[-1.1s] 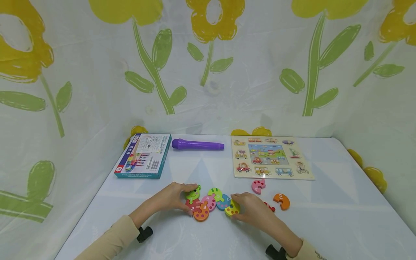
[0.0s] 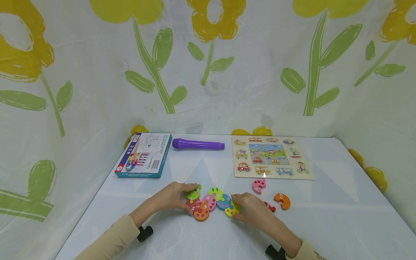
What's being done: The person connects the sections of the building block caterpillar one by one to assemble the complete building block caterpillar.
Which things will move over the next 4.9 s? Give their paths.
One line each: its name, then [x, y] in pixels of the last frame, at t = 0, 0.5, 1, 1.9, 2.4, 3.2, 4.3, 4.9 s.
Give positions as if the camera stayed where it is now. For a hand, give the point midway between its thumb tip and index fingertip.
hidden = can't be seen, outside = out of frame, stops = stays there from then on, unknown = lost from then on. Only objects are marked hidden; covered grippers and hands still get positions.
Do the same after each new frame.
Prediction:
red caterpillar block: [268, 207] [268, 207] [268, 207] [268, 207] [266, 209] [264, 209] [250, 200] [243, 199]
right hand: [230, 211] [231, 211] [233, 211] [250, 213] [259, 213] [263, 213] [248, 203] [242, 202]

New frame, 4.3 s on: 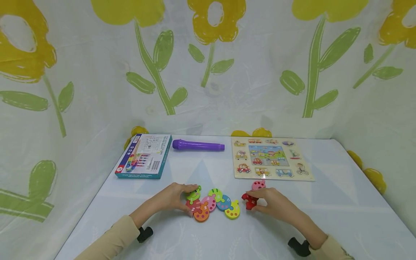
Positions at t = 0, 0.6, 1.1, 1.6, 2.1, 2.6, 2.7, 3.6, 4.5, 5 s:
red caterpillar block: [250, 201] [243, 200] [240, 201] stops
right hand: [248, 204] [242, 203] [239, 203] [238, 203] [238, 203] [244, 201] [246, 201] [259, 192] [262, 195] [263, 199]

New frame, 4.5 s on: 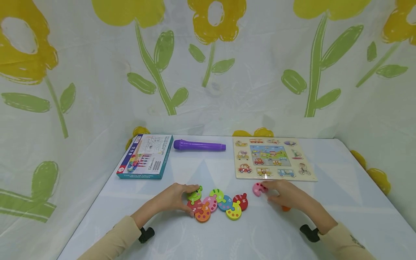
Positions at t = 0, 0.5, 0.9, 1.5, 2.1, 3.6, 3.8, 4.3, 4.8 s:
pink caterpillar block: [259, 188] [258, 189] [258, 190] [258, 190] [257, 190] [249, 191] [247, 192] stops
right hand: [264, 195] [265, 200] [264, 203] [260, 193] [256, 194] [248, 195] stops

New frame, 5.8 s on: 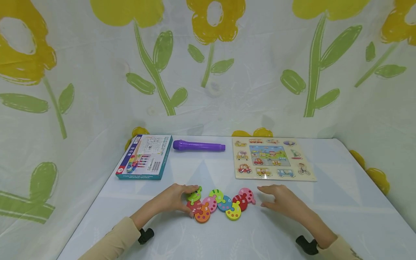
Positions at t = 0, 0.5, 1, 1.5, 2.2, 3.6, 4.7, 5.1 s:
orange caterpillar block: [283, 203] [283, 203] [283, 203] [284, 203] [284, 210] [267, 206] [256, 202] [255, 203]
right hand: [259, 199] [267, 199] [276, 202] [282, 206] [286, 214] [265, 208] [255, 203] [255, 205]

